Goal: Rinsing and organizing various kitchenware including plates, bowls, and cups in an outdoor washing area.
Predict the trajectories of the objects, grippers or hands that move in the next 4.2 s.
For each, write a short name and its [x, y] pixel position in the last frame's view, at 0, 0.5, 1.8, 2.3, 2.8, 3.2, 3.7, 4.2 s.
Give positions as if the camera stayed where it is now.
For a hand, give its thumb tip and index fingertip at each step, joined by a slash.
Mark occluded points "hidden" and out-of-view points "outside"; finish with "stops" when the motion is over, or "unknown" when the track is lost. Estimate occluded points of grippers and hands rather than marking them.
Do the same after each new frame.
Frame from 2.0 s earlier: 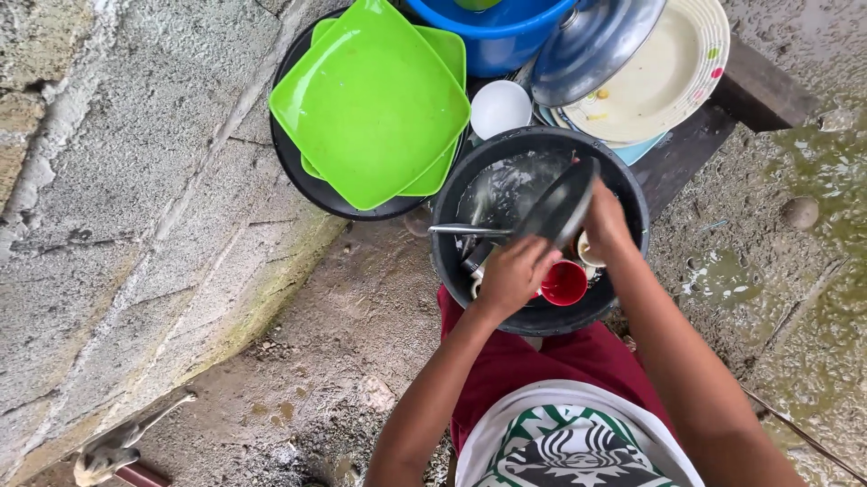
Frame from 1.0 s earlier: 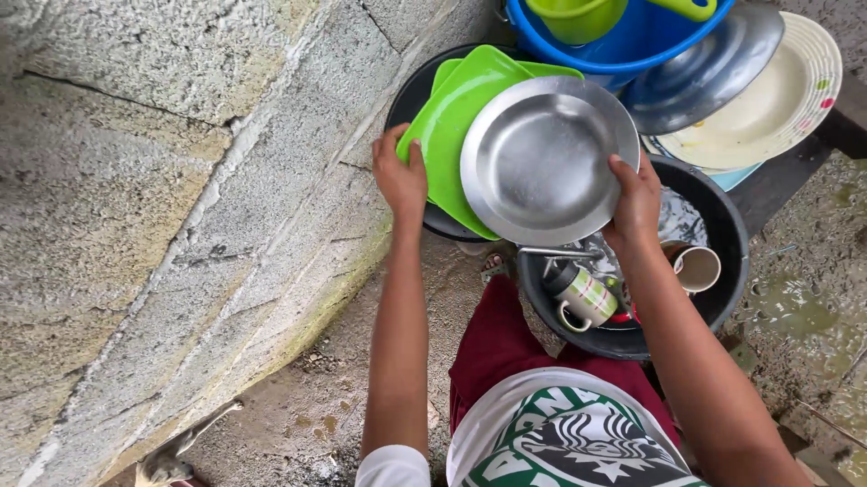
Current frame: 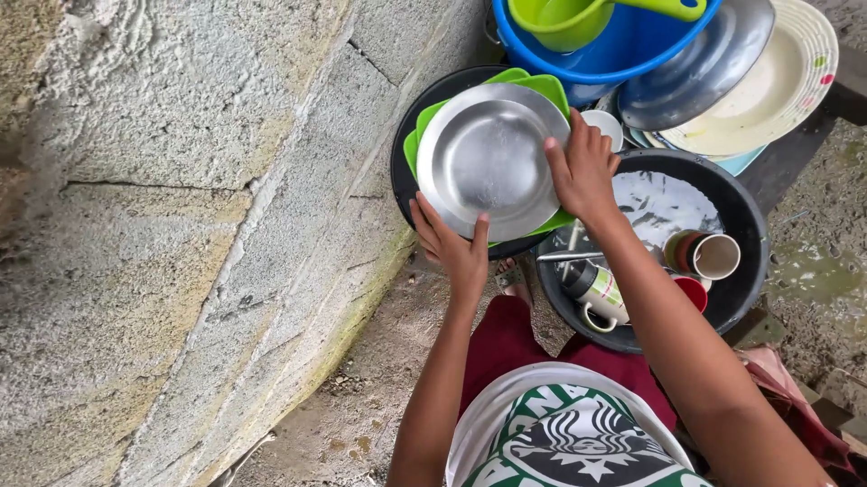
green square plate: [428, 119] [567, 202] stops
green square plate: [512, 74] [471, 247] stops
orange striped mug: [704, 254] [704, 254] [641, 214] [633, 201] [656, 225] [636, 228] [622, 228] [837, 153]
left hand: [484, 212]/[418, 193] [608, 266]/[622, 243] [648, 225]/[633, 229] [613, 210]/[618, 219] [613, 214]/[614, 232] [641, 212]/[632, 225] [703, 222]/[698, 212] [717, 303]/[717, 290]
right hand: [547, 140]/[569, 110] [682, 205]/[679, 194] [651, 205]/[641, 202] [622, 206]/[595, 204] [660, 173]/[643, 174] [642, 198]/[634, 182] [653, 217]/[643, 211] [836, 167]/[844, 183]

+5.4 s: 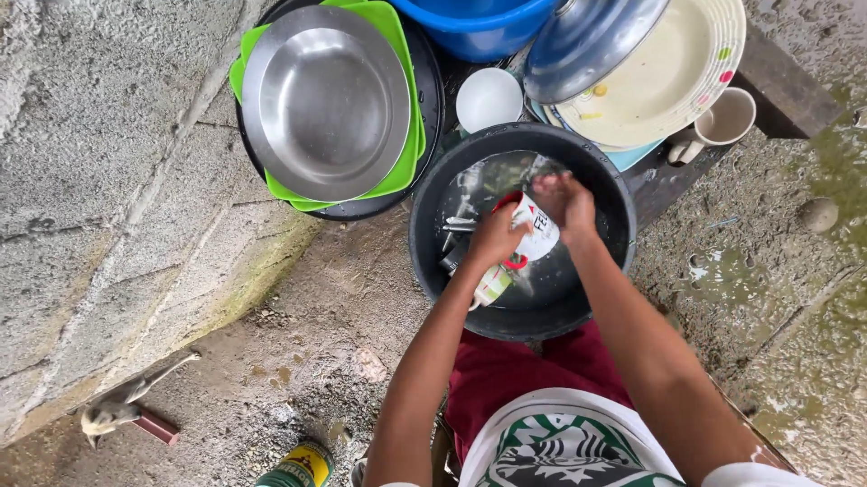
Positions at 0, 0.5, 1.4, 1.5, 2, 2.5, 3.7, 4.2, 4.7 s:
red and white Feliz Navidad mug: [531, 227] [539, 250] [508, 226] [510, 224] [540, 235] [544, 256] [664, 188] stops
dark gray tumbler: [455, 260] [455, 260] [455, 260] [455, 260] [455, 260] [455, 260] [451, 257] [455, 254] [506, 228]
left hand: [532, 226]/[521, 204] [539, 218]/[541, 216] [492, 208]/[491, 218] [490, 206]/[495, 219] [494, 209]/[498, 226] [518, 225]/[517, 240] [468, 281]/[457, 251] [475, 251]/[466, 244] [522, 245]/[514, 231]
right hand: [562, 174]/[551, 178] [515, 200]/[502, 196] [562, 184]/[554, 181] [561, 183]/[539, 191] [555, 191]/[555, 207] [560, 244]/[549, 239] [646, 216]/[645, 213] [605, 215]/[599, 200] [557, 191]/[533, 195]

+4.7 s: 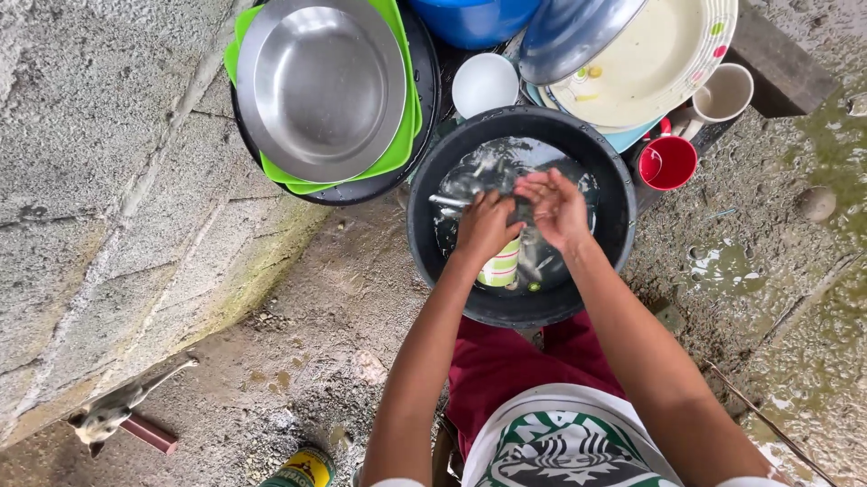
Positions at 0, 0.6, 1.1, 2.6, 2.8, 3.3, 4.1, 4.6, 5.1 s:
dark gray tumbler: [504, 210] [520, 206] [533, 207] [770, 80] [746, 83] [739, 86] [728, 92] stops
green plaid mug: [499, 261] [499, 261] [499, 261] [514, 241] [513, 247] [495, 237] [479, 264] stops
cream plate with colored dots: [650, 47] [650, 47] [650, 47] [650, 47] [650, 47] [647, 40] [638, 144] [479, 222] [494, 193]
left hand: [521, 227]/[511, 213] [533, 227]/[499, 179] [524, 218]/[508, 171] [530, 238]/[522, 204] [527, 257]/[515, 214] [513, 251]/[489, 210] [535, 195]/[551, 181] [455, 239]/[452, 233] [459, 202]/[461, 195]
right hand: [554, 169]/[530, 174] [546, 163]/[519, 171] [555, 162]/[545, 156] [757, 97]/[762, 99] [725, 107]/[731, 100] [680, 57]/[736, 22] [696, 161]/[721, 141] [562, 155]/[547, 155] [464, 260]/[461, 214]

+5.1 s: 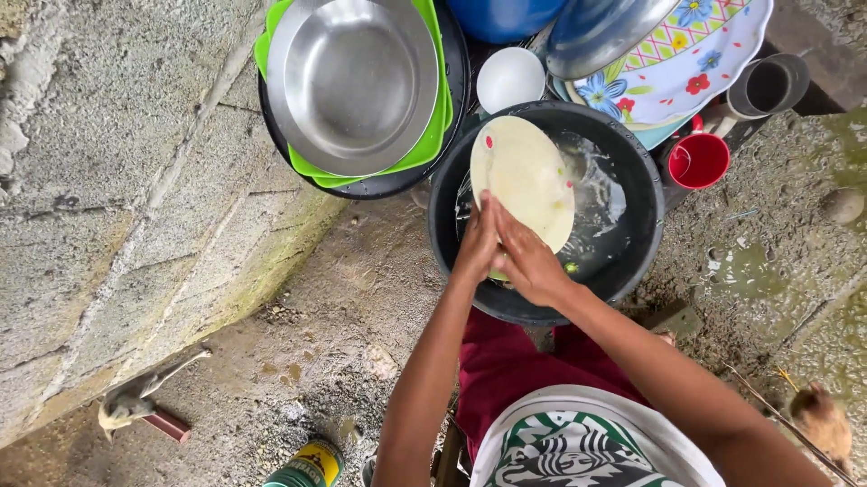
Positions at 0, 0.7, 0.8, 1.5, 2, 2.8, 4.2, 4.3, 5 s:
cream plate with colored dots: [523, 187] [539, 218] [546, 223] [532, 209] [513, 219] [516, 218] [536, 212] [548, 195] [510, 205]
left hand: [486, 196]/[485, 189] [519, 256]/[515, 219] [519, 262]/[518, 219] [504, 216]/[498, 198] [486, 220]/[475, 205] [497, 238]/[473, 204] [497, 191]/[483, 189] [481, 187]/[491, 177] [481, 208]/[488, 195]
right hand: [491, 255]/[489, 208] [526, 207]/[483, 190] [501, 193]/[470, 178] [503, 228]/[499, 181] [589, 177]/[582, 175] [598, 169]/[578, 180] [553, 267]/[533, 250] [565, 245]/[570, 243] [604, 185]/[581, 189]

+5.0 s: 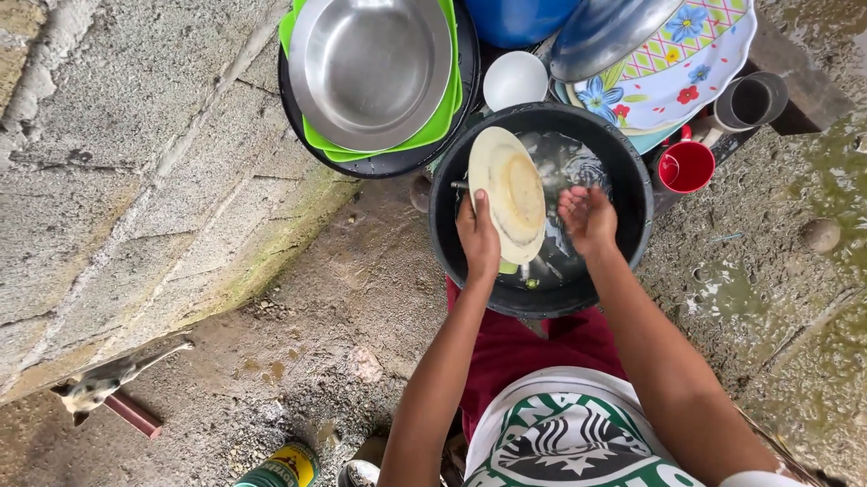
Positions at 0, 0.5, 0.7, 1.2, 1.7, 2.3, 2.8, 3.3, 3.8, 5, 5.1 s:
cream plate with colored dots: [507, 195] [512, 203] [508, 204] [531, 191] [538, 198] [432, 81] [376, 59] [370, 63] stops
floral scalloped plate: [669, 57] [669, 57] [669, 57] [669, 57] [669, 57] [669, 57] [666, 60] [691, 53] [559, 197] [506, 207] [508, 212]
left hand: [480, 189]/[487, 180] [472, 198]/[491, 200] [459, 202]/[475, 200] [493, 186]/[506, 199] [539, 224]/[530, 221] [438, 153]/[465, 143] [450, 143]/[418, 87] [554, 197]/[550, 164] [511, 215]/[516, 211] [492, 231]/[456, 167] [497, 235]/[461, 171]
right hand: [596, 185]/[574, 189] [523, 221]/[518, 185] [580, 190]/[580, 171] [516, 190]/[499, 160] [562, 170]/[548, 175] [667, 116]/[694, 81] [690, 91]/[752, 46] [767, 63]/[784, 50] [612, 187]/[621, 175] [575, 181]/[550, 184] [560, 179]/[528, 179]

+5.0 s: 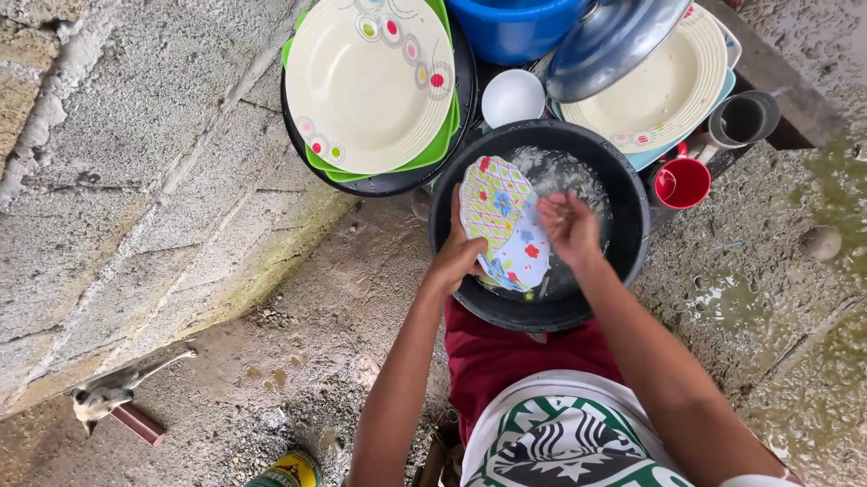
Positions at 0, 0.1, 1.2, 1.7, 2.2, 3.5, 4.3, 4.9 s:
floral scalloped plate: [504, 223] [507, 227] [535, 215] [586, 212] [575, 219] [530, 214] [502, 216] [533, 230]
left hand: [490, 247]/[454, 184] [495, 251]/[460, 187] [528, 214]/[496, 179] [525, 169]/[549, 166] [540, 172]/[542, 156] [493, 205]/[509, 220] [449, 212]/[467, 211] [527, 236]/[515, 257]
right hand: [573, 194]/[549, 197] [558, 193]/[526, 193] [513, 266]/[511, 231] [616, 207]/[615, 198] [598, 233]/[599, 213] [596, 201]/[579, 199] [586, 204]/[576, 207] [564, 173]/[550, 151]

